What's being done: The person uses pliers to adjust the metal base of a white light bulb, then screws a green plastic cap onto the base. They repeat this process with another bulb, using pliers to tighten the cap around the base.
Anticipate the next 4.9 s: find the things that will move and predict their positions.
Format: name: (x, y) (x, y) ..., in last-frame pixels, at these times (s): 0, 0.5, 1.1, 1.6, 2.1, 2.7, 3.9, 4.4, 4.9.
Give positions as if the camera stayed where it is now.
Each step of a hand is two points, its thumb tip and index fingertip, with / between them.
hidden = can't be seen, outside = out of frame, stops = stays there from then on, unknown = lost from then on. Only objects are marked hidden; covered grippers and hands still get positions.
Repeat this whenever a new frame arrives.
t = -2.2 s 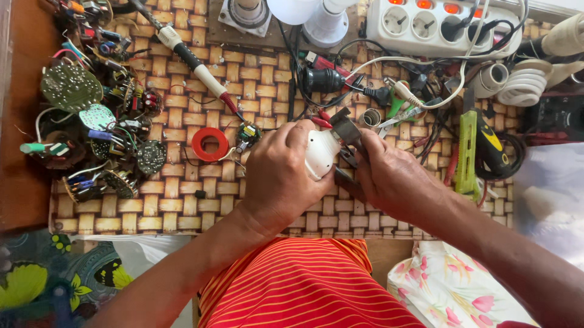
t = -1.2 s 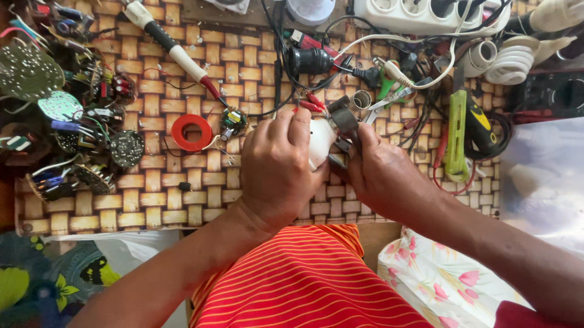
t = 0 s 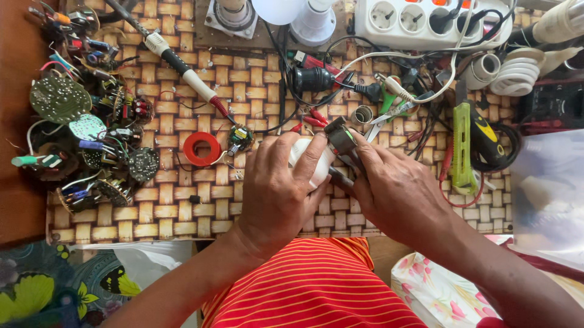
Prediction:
white LED light bulb: (307, 164) (302, 170) (297, 178) (299, 164) (304, 163) (310, 159) (304, 153) (300, 161) (302, 161)
metal screw base with green tip: (340, 139) (335, 139) (334, 147) (333, 136) (334, 139) (338, 138) (338, 127) (334, 136) (329, 136)
left hand: (328, 169)/(322, 134) (329, 189)/(311, 132) (322, 198)/(311, 154) (327, 192)/(300, 138) (321, 173)/(298, 126) (316, 168)/(302, 124) (327, 163)/(308, 118) (319, 178)/(315, 138) (330, 185)/(298, 127)
right hand: (355, 174)/(351, 131) (349, 175)/(351, 128) (349, 175)/(343, 140) (348, 165)/(356, 164) (341, 166)/(344, 157) (346, 170)/(345, 154) (352, 160)/(352, 124) (354, 163)/(347, 127) (341, 164)/(345, 156)

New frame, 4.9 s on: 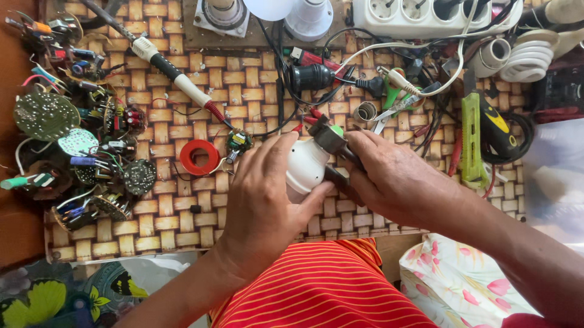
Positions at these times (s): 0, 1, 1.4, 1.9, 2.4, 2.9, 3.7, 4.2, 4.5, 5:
white LED light bulb: (302, 168) (312, 156) (306, 155) (306, 162) (304, 165) (303, 171) (302, 174) (301, 173) (296, 176) (287, 198)
metal screw base with green tip: (329, 138) (335, 131) (333, 123) (335, 129) (334, 133) (334, 140) (336, 143) (339, 143) (344, 140) (337, 135)
dark metal ring-jaw crimping pliers: (341, 149) (344, 143) (343, 136) (346, 142) (345, 146) (346, 153) (346, 158) (348, 158) (352, 158) (345, 150)
left hand: (333, 191)/(296, 133) (320, 166)/(302, 125) (325, 168)/(307, 121) (327, 179)/(315, 132) (329, 181)/(312, 131) (327, 188)/(314, 136) (329, 195)/(314, 132) (324, 192)/(315, 136) (324, 195)/(315, 140) (302, 203)/(300, 158)
right hand: (344, 168)/(348, 158) (346, 161)/(351, 153) (350, 155)/(347, 130) (355, 161)/(363, 155) (349, 173)/(346, 135) (356, 173)/(344, 135) (343, 181)/(347, 132) (342, 185)/(344, 134) (351, 183)/(349, 128) (351, 170)/(347, 116)

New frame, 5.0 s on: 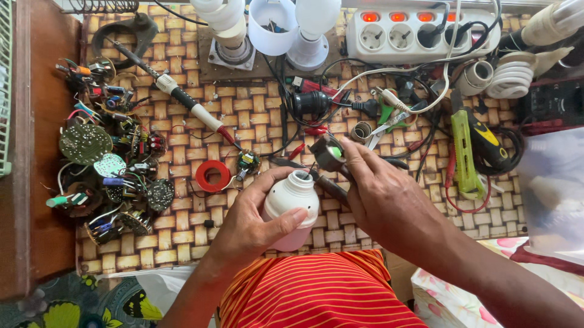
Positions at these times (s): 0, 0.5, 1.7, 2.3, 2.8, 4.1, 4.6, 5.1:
white LED light bulb: (290, 210) (289, 208) (309, 206) (294, 211) (281, 216) (336, 236) (329, 230) (324, 230)
metal screw base with green tip: (333, 154) (324, 148) (325, 148) (312, 154) (291, 162) (348, 153) (348, 158) (346, 161)
dark metal ring-jaw crimping pliers: (341, 167) (334, 160) (338, 160) (341, 147) (327, 155) (316, 159) stops
left hand: (303, 214)/(301, 176) (293, 204)/(299, 171) (312, 214)/(320, 168) (290, 219)/(307, 168) (295, 232)/(292, 175) (339, 229)/(357, 204) (326, 212)/(350, 199) (319, 210)/(347, 201)
right hand: (348, 185)/(341, 137) (341, 175)/(333, 131) (347, 178)/(330, 133) (342, 169)/(338, 120) (326, 161)/(319, 132) (363, 144)/(335, 142) (362, 148)/(333, 144) (359, 159)/(333, 149)

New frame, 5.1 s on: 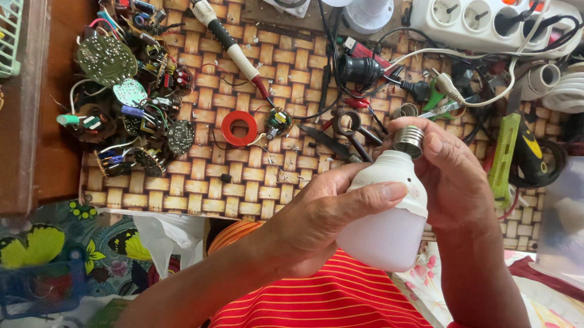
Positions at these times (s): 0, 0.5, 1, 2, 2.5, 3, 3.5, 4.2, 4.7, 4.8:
white LED light bulb: (384, 210) (377, 211) (369, 209) (364, 204) (364, 203) (354, 204) (356, 204) (360, 203) (353, 197) (351, 190)
metal screw base with green tip: (409, 141) (405, 143) (402, 141) (400, 140) (395, 142) (383, 158) (385, 179) (390, 178) (386, 174) (380, 165)
left hand: (396, 188)/(410, 184) (389, 188)/(405, 182) (379, 185)/(400, 183) (372, 179)/(395, 176) (370, 176)/(393, 172) (371, 215)/(376, 171) (389, 229)/(379, 171) (393, 229)/(383, 171) (387, 222)/(374, 164) (380, 215)/(362, 166)
right hand: (430, 141)/(393, 125) (426, 141)/(390, 127) (421, 142)/(388, 125) (418, 139)/(385, 121) (410, 150)/(384, 127) (394, 169)/(368, 140) (389, 198)/(372, 163) (399, 193)/(380, 161) (392, 193)/(368, 162) (384, 182)/(370, 148)

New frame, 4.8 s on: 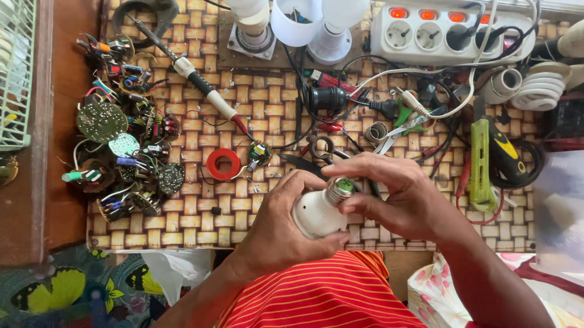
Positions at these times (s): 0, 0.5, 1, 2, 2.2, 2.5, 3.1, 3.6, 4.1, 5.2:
white LED light bulb: (318, 215) (306, 196) (305, 202) (299, 248) (300, 238) (303, 226) (290, 220) (288, 215) (294, 220) (272, 209)
metal screw base with green tip: (339, 190) (335, 172) (335, 183) (348, 237) (344, 226) (345, 211) (329, 209) (325, 201) (325, 210) (301, 187)
left hand: (346, 235)/(326, 192) (331, 218)/(319, 171) (333, 206)/(307, 171) (319, 270)/(323, 222) (321, 263)/(321, 223) (324, 242)/(319, 201) (307, 246)/(312, 205) (312, 237)/(292, 180) (309, 230)/(299, 191) (300, 226)/(294, 177)
right hand: (344, 205)/(330, 175) (338, 183)/(324, 162) (341, 197)/(332, 173) (343, 257)/(348, 214) (340, 250)/(348, 213) (337, 225)/(345, 198) (342, 225)/(311, 184) (328, 215)/(316, 185) (320, 230)/(322, 201) (361, 139)/(349, 129)

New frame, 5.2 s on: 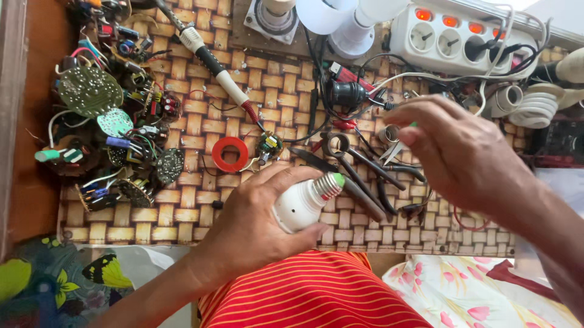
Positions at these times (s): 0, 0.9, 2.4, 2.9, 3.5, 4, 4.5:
white LED light bulb: (295, 208) (278, 213) (291, 203) (293, 192) (296, 186) (300, 183) (301, 181)
metal screw base with green tip: (328, 186) (306, 177) (321, 178) (325, 167) (328, 164) stops
dark metal ring-jaw crimping pliers: (348, 156) (369, 147) (338, 184) (339, 175) (341, 171) (343, 170) (346, 174)
left hand: (326, 229)/(320, 174) (307, 239)/(296, 174) (316, 225)/(301, 172) (320, 215)/(291, 167) (311, 193)/(288, 151) (313, 193)/(289, 148) (294, 171)/(291, 150)
right hand: (400, 141)/(382, 129) (367, 175)/(371, 174) (351, 208)/(344, 192) (343, 198)/(333, 159) (333, 188)/(346, 185) (338, 191)/(345, 182) (338, 191)/(342, 182)

